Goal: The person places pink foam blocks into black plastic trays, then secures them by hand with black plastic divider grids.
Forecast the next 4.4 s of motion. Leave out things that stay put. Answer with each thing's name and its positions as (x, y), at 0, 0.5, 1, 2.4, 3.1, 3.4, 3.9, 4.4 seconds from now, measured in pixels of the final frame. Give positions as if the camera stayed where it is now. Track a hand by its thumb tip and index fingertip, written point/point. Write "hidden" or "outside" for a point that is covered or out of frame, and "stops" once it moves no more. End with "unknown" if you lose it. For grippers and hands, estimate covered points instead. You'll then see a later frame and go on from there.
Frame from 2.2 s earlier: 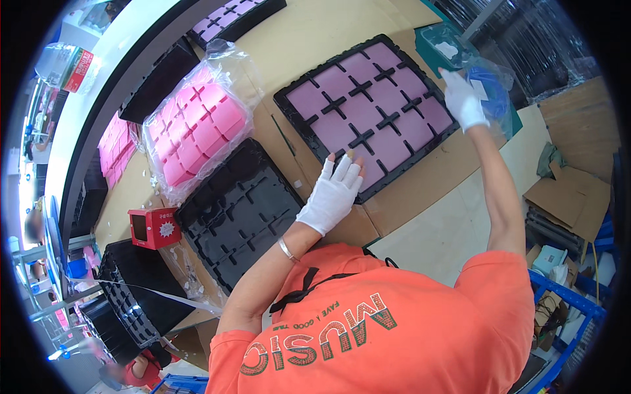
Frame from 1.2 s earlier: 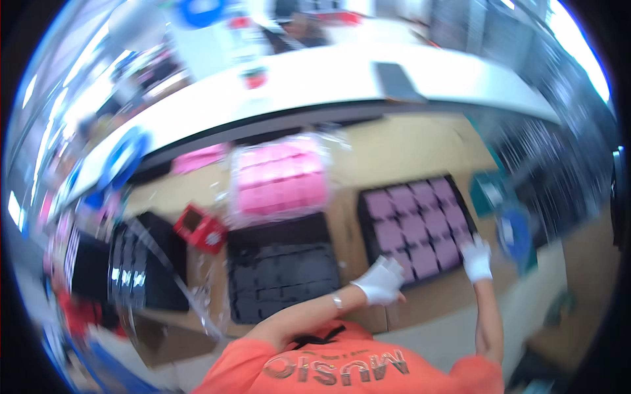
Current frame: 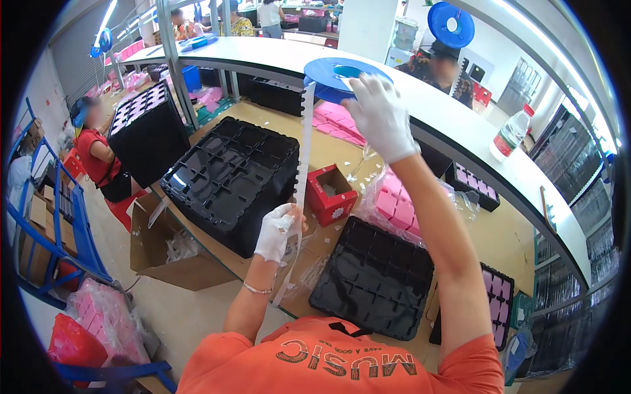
white adhesive tape strip: (304, 167) (328, 172) (341, 171) (339, 184) (336, 188) (339, 183) (335, 180) (334, 177)
blue tape reel: (345, 77) (386, 97) stops
left hand: (295, 209)/(299, 208) (308, 208)/(316, 214) (327, 217)/(337, 227) (328, 212)/(332, 218) (327, 215)/(332, 222) (327, 217)/(331, 222) (324, 210)/(334, 218) (312, 202)/(319, 217)
right hand: (351, 104)/(355, 87) (396, 137)/(393, 128) (346, 206)/(331, 203) (360, 235)/(364, 239) (359, 236)/(361, 231) (356, 237)/(361, 236) (334, 232)/(327, 213) (344, 231)/(335, 213)

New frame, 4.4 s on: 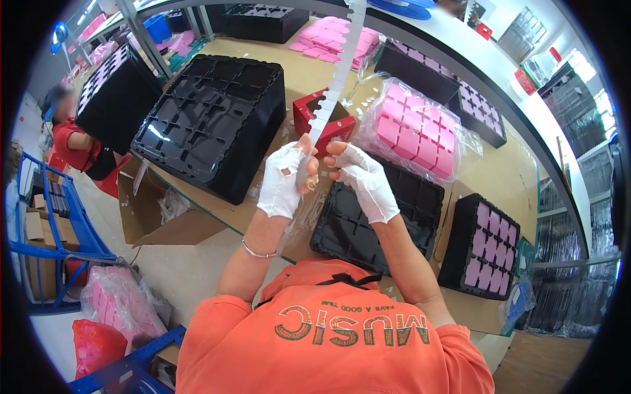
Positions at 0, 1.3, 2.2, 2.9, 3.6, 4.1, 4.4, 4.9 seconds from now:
white adhesive tape strip: (328, 103) (337, 117) (345, 104) (321, 125) (322, 108) (332, 109) (325, 113) (333, 114)
left hand: (304, 136)/(314, 152) (318, 145)/(330, 154) (325, 152)/(333, 162) (313, 144)/(314, 146) (313, 157)/(309, 137) (310, 148)/(317, 140) (312, 148)/(319, 141) (315, 152)/(322, 142)
right hand: (345, 168)/(333, 147) (369, 170)/(369, 159) (338, 140)/(337, 144) (347, 227)/(349, 231) (329, 173)/(334, 141) (327, 166)/(317, 137) (341, 162)/(337, 134) (344, 154)/(333, 134)

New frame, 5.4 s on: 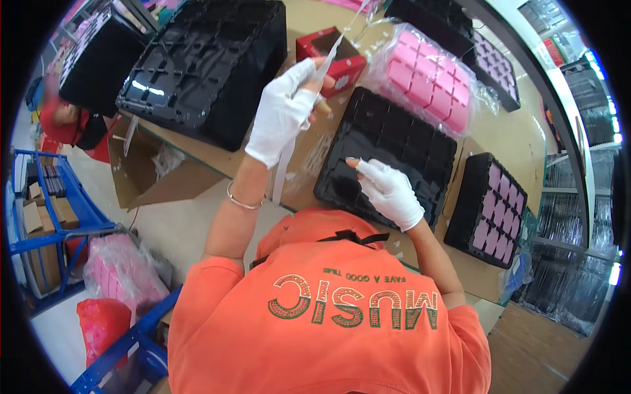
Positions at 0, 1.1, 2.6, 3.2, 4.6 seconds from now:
white adhesive tape strip: (328, 59) (328, 65) (354, 43) (355, 49) (374, 42)
left hand: (320, 82)/(326, 67) (323, 94)/(322, 78) (315, 82)/(337, 95) (341, 79)/(341, 86) (354, 82)/(363, 98)
right hand: (364, 181)/(350, 162) (362, 173)/(348, 155) (351, 62)/(346, 67) (366, 77)/(364, 87) (386, 70)/(365, 66)

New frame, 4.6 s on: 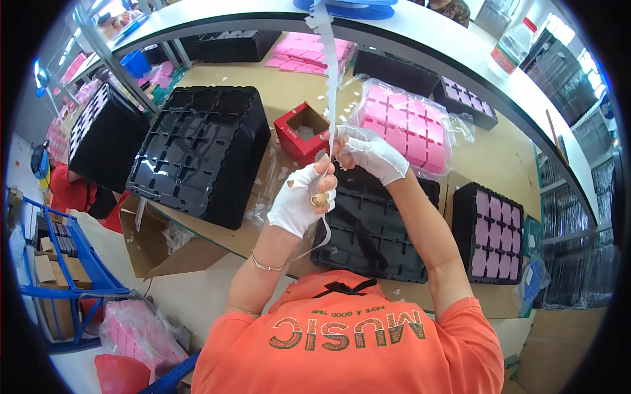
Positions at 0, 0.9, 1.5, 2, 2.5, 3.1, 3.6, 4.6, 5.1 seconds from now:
white adhesive tape strip: (332, 113) (305, 147) (305, 147) (305, 147) (333, 99) (321, 106) (323, 110) (312, 130) (321, 144)
small white tape piece: hidden (394, 189) (406, 257) hidden hidden hidden hidden hidden hidden
left hand: (319, 157)/(328, 170) (270, 146)/(267, 144) (286, 202)/(283, 197) (302, 145)/(285, 128) (317, 137)/(312, 118) (313, 150)/(321, 134) (314, 145)/(327, 135) (313, 157)/(309, 135) (288, 201)/(270, 173)
right hand: (345, 139)/(328, 138) (400, 191)/(400, 194) (410, 255)/(415, 256) (344, 234)/(340, 215) (350, 179)/(348, 162) (335, 164)/(322, 135) (348, 153)/(334, 131) (405, 191)/(389, 173) (418, 269)/(411, 258)

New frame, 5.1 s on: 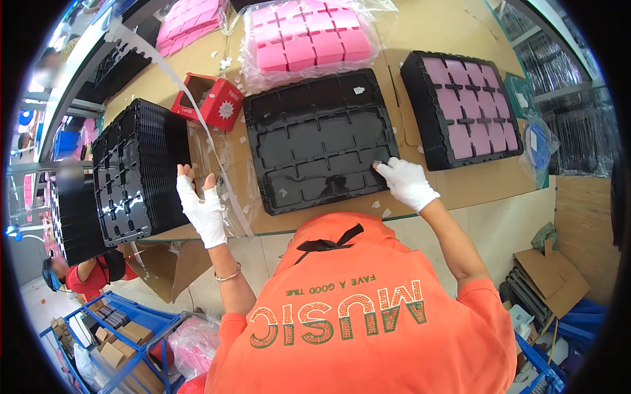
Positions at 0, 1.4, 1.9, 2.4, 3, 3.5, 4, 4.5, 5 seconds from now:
left hand: (212, 176)/(181, 163) (289, 183)/(286, 174) (346, 105)/(343, 103) (351, 96)/(345, 99) (345, 99)/(338, 101) (205, 93)/(202, 95) (194, 116)/(189, 110) (275, 76)/(257, 68) (262, 61)/(256, 58)
right hand: (392, 175)/(379, 166) (391, 174)/(375, 160) (400, 156)/(398, 144) (398, 164)/(394, 160) (398, 163)/(393, 158) (402, 160)/(399, 156) (396, 113)/(395, 110) (361, 56)/(371, 48) (370, 42)/(372, 43)

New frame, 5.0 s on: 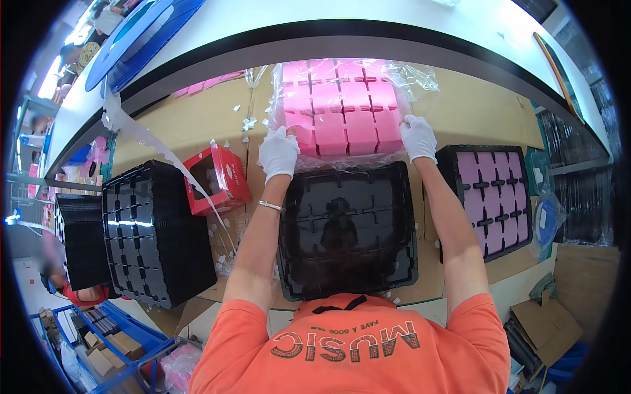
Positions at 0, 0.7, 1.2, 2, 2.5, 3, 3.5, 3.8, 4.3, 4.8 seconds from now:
pink foam sheet: (340, 106) (344, 107) (341, 98) (341, 216) (344, 231) stops
left hand: (291, 132)/(284, 126) (286, 127)/(281, 127) (292, 108)/(289, 106) (291, 265)/(282, 252) (298, 280)/(289, 273) (299, 282)/(287, 273) (293, 292)/(294, 282) (300, 291)/(304, 279) (301, 286)/(306, 274) (290, 219)/(296, 206)
right hand: (404, 122)/(406, 121) (423, 131)/(425, 128) (382, 139)/(370, 150) (407, 248)/(413, 246) (407, 262)/(409, 257) (407, 264)/(410, 256) (410, 275)/(408, 269) (403, 275)/(397, 266) (397, 271)/(391, 263) (389, 200)/(384, 194)

